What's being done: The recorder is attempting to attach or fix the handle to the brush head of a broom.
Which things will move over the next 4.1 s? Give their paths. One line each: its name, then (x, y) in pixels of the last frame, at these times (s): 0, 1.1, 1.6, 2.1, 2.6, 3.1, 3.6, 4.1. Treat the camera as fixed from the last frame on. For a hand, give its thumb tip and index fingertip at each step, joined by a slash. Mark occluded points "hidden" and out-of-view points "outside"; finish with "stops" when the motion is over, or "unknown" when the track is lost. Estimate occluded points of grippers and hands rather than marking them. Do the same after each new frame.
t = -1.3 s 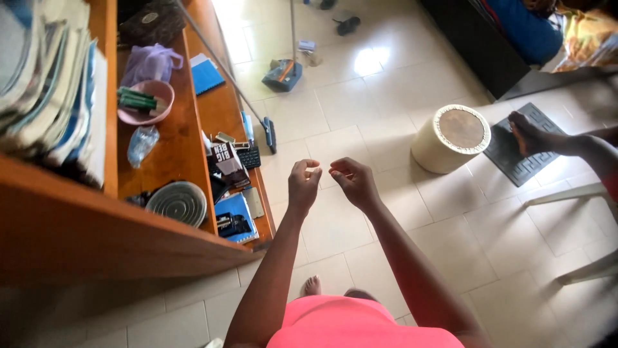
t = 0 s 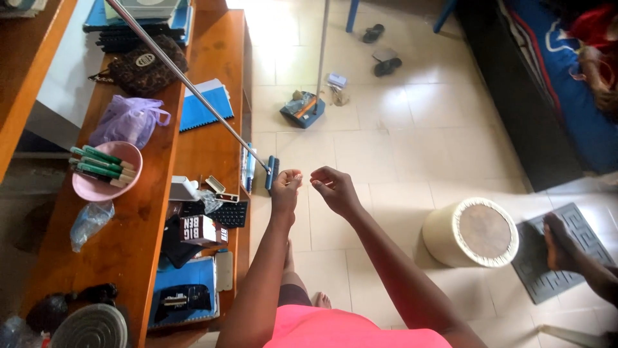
broom with metal handle and blue-grey grip and head: (210, 108) (210, 108) (268, 88) (342, 55) (401, 43) (398, 36) outside outside
left hand: (299, 174)/(300, 173) (192, 94)/(157, 95) (266, 82)/(263, 81) (331, 64)/(327, 59) (397, 40)/(395, 39) (408, 14)/(410, 12) outside outside
right hand: (313, 181)/(313, 176) (234, 107)/(233, 104) (254, 41)/(261, 26) outside outside outside outside outside

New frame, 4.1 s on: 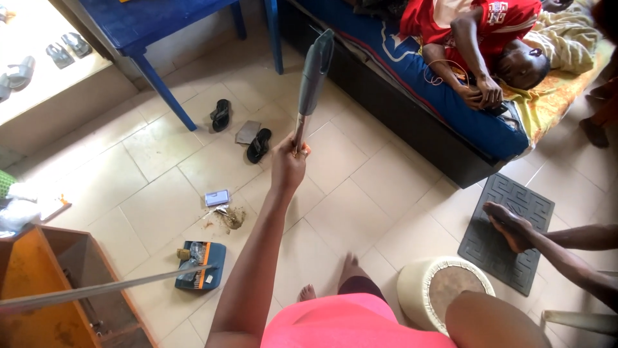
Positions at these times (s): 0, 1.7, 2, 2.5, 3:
broom with metal handle and blue-grey grip and head: (299, 135) (303, 34) (294, 55) (291, 57) (269, 20)
left hand: (305, 147)/(303, 146) (312, 65)/(311, 63) (306, 78)/(302, 73) (299, 79)/(296, 77) (278, 51)/(276, 46)
right hand: (415, 135)/(447, 106) (268, 31)/(270, 19) (260, 63)/(260, 53) (260, 70)/(259, 62) outside

